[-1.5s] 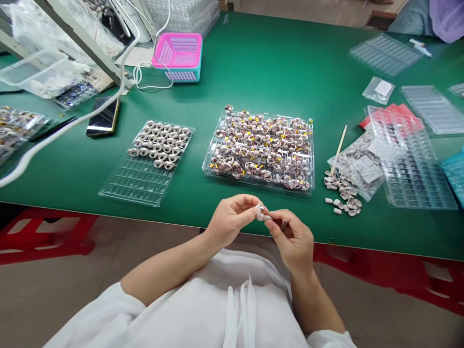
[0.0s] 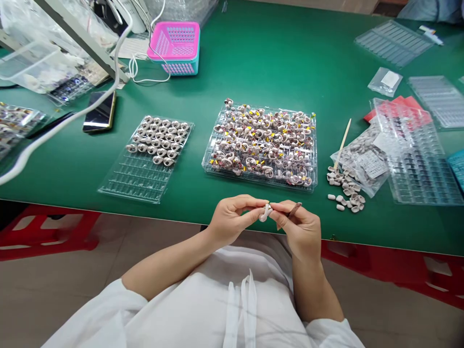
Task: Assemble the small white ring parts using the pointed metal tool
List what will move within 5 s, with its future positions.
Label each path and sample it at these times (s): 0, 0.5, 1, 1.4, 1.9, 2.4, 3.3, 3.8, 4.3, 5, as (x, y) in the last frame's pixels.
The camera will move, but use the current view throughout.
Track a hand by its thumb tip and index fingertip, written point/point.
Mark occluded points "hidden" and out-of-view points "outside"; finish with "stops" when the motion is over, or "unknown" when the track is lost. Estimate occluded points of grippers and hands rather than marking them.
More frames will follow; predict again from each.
small white ring part: (265, 213) (265, 214) (270, 214) (270, 218) (266, 219) (265, 231) (280, 227) (263, 211) (268, 204) (269, 205)
pointed metal tool: (291, 214) (287, 211) (288, 209) (287, 214) (284, 220) (288, 225) (295, 234) (279, 214) (270, 215) (276, 224)
left hand: (267, 211)/(268, 206) (265, 212)/(272, 208) (265, 214)/(276, 208) (268, 217)/(275, 212) (267, 216)/(270, 212) (270, 229)/(267, 210) (278, 242)/(283, 207) (265, 219)/(270, 195) (267, 196)/(273, 196) (266, 208)/(264, 202)
right hand: (271, 213)/(271, 208) (271, 214)/(267, 205) (273, 213)/(268, 207) (273, 217)/(267, 210) (270, 220)/(268, 216) (267, 231)/(256, 219) (275, 228)/(264, 227) (261, 211)/(253, 210) (266, 204)/(259, 218) (269, 212)/(266, 197)

